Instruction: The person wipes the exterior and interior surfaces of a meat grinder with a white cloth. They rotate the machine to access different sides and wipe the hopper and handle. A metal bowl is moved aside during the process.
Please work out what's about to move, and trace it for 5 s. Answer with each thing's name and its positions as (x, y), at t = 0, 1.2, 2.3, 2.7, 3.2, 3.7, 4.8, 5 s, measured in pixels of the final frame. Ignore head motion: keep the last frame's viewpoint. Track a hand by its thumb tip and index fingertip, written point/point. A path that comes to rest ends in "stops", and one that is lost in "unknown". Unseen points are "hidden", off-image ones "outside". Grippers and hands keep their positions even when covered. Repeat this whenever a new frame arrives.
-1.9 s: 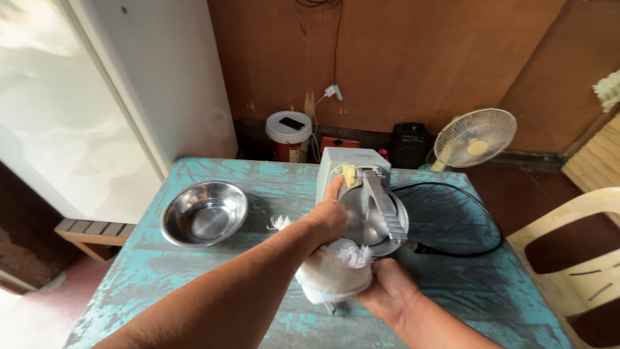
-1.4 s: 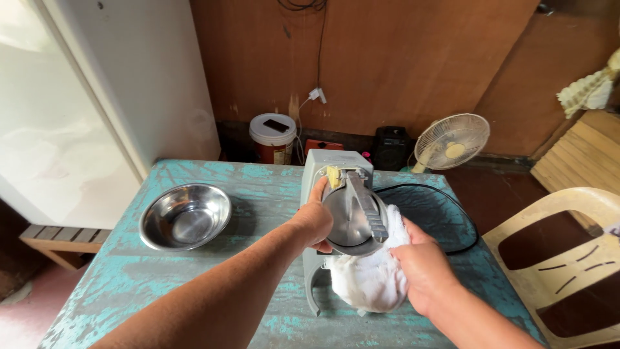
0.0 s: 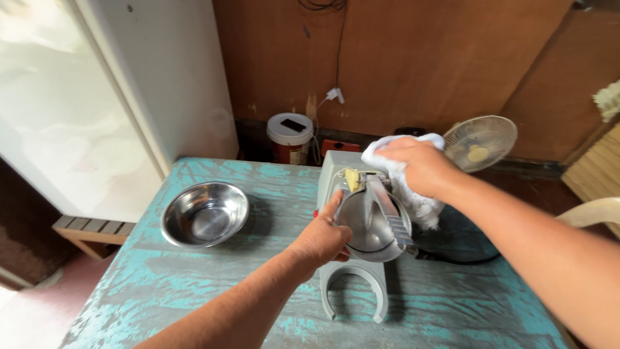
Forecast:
white cloth: (407, 179) (418, 185) (418, 188) (423, 188) (426, 191) (425, 196) (417, 199) (420, 197)
stainless steel bowl: (204, 214) (212, 207) (206, 212) (219, 216) (290, 255) (351, 286) (361, 291) (361, 291)
left hand: (347, 237)/(337, 190) (224, 227)/(190, 217) (206, 241)/(181, 240) (209, 247)/(191, 233) (254, 280)/(242, 249) (312, 300)/(301, 265) (313, 250)/(293, 227) (338, 215)/(326, 202)
right hand: (410, 167)/(380, 153) (402, 166)/(376, 158) (401, 169)/(375, 160) (403, 167)/(377, 163) (402, 173)/(382, 164) (408, 170)/(381, 163) (394, 173)/(375, 164) (400, 174)/(376, 165)

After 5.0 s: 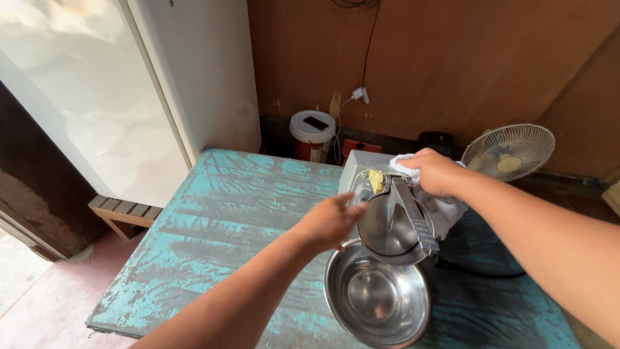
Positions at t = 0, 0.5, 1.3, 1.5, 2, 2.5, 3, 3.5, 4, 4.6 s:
white cloth: (441, 202) (448, 202) (416, 175) (428, 182) (445, 217) (431, 203) (450, 258) (434, 227) (440, 265) (433, 235)
left hand: (355, 213)/(344, 200) (338, 240)/(341, 217) (360, 231)/(363, 214) (363, 222)/(359, 217) (354, 226)/(350, 224) (376, 227)/(378, 177) (395, 251)/(403, 234) (404, 260)/(402, 249) (395, 261)/(398, 251) (386, 254)/(398, 232)
right hand: (421, 177)/(397, 166) (437, 175)/(411, 162) (390, 159)/(375, 156) (401, 165)/(385, 164) (420, 196)/(393, 193) (412, 171)/(396, 164) (435, 225)/(408, 211) (416, 202)/(394, 195) (444, 248)/(405, 234) (426, 208)/(405, 194)

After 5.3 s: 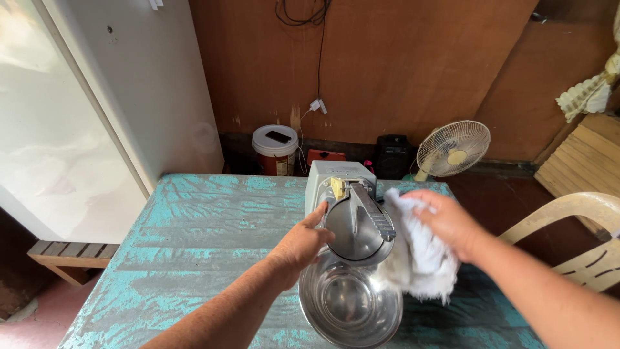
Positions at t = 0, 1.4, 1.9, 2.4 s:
white cloth: (419, 248) (344, 161) (356, 163) (356, 163)
right hand: (414, 213)/(403, 203) (344, 165)/(331, 153) (415, 164)/(394, 144) (578, 217)/(559, 198)

